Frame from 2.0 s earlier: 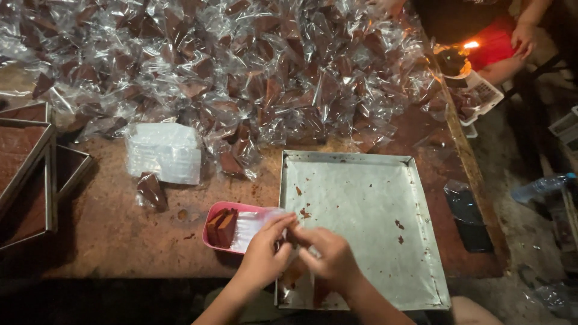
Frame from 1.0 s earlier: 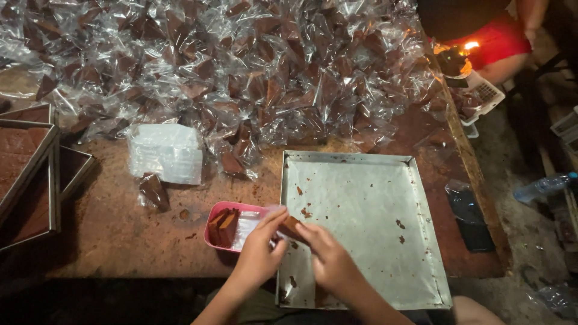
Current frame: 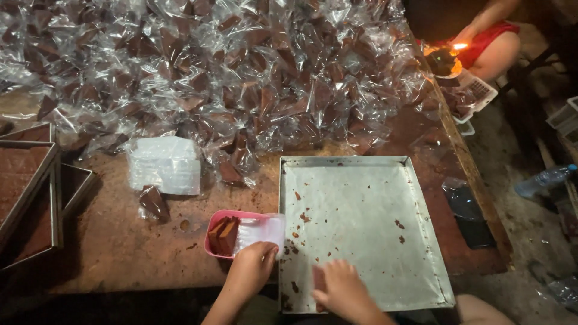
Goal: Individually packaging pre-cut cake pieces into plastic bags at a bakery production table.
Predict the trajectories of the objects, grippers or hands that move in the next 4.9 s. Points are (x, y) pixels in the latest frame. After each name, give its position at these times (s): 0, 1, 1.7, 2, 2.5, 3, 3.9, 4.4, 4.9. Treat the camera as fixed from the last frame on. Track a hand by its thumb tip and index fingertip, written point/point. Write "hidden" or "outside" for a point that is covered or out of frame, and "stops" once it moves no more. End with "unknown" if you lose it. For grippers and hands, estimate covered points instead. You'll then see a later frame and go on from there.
empty square metal tray: (360, 231) (360, 231) (360, 231) (360, 231) (356, 232) (424, 173) (315, 169) (326, 124) (335, 101)
brown cake wedge: (320, 283) hidden (339, 251) (382, 235) hidden hidden hidden hidden hidden
small clear plastic bag: (271, 235) hidden (334, 243) (378, 233) hidden hidden hidden hidden hidden
heap of bagged cake pieces: (233, 77) (233, 77) (233, 77) (233, 77) (233, 77) (233, 77) (249, 52) (263, 44) (259, 43)
left hand: (275, 253)/(276, 250) (329, 282)/(336, 266) (330, 305)/(354, 289) (299, 275)/(309, 268) (289, 304)/(279, 300) (296, 294)/(300, 277) (273, 197)/(281, 185) (293, 139)/(300, 129) (297, 119)/(307, 109)
right hand: (316, 287)/(328, 277) (321, 275)/(311, 250) (352, 247)/(330, 237) (407, 264)/(403, 257) (436, 255)/(434, 263) (533, 237)/(531, 251) (366, 226)/(348, 196) (373, 148)/(358, 138) (377, 134)/(367, 110)

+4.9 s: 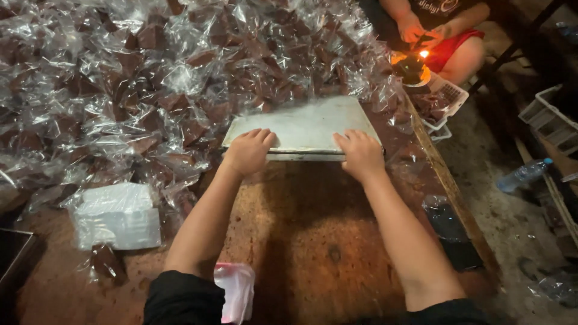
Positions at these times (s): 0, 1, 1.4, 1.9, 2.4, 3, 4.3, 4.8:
empty square metal tray: (303, 128) (225, 235) (217, 199) (218, 164) (220, 133) (379, 117) (341, 263) (341, 262)
heap of bagged cake pieces: (203, 81) (114, 126) (125, 110) (135, 94) (130, 89) outside stops
left hand: (261, 154)/(271, 141) (198, 284)/(197, 279) (183, 234)/(185, 236) (181, 184)/(185, 185) (180, 155)/(186, 143) outside outside unknown
right hand: (349, 161)/(337, 137) (301, 248)/(292, 245) (279, 216)/(266, 213) (271, 172)/(259, 167) (282, 128)/(269, 122) (430, 217)/(431, 221) (421, 261)/(422, 251) (423, 251)/(417, 247)

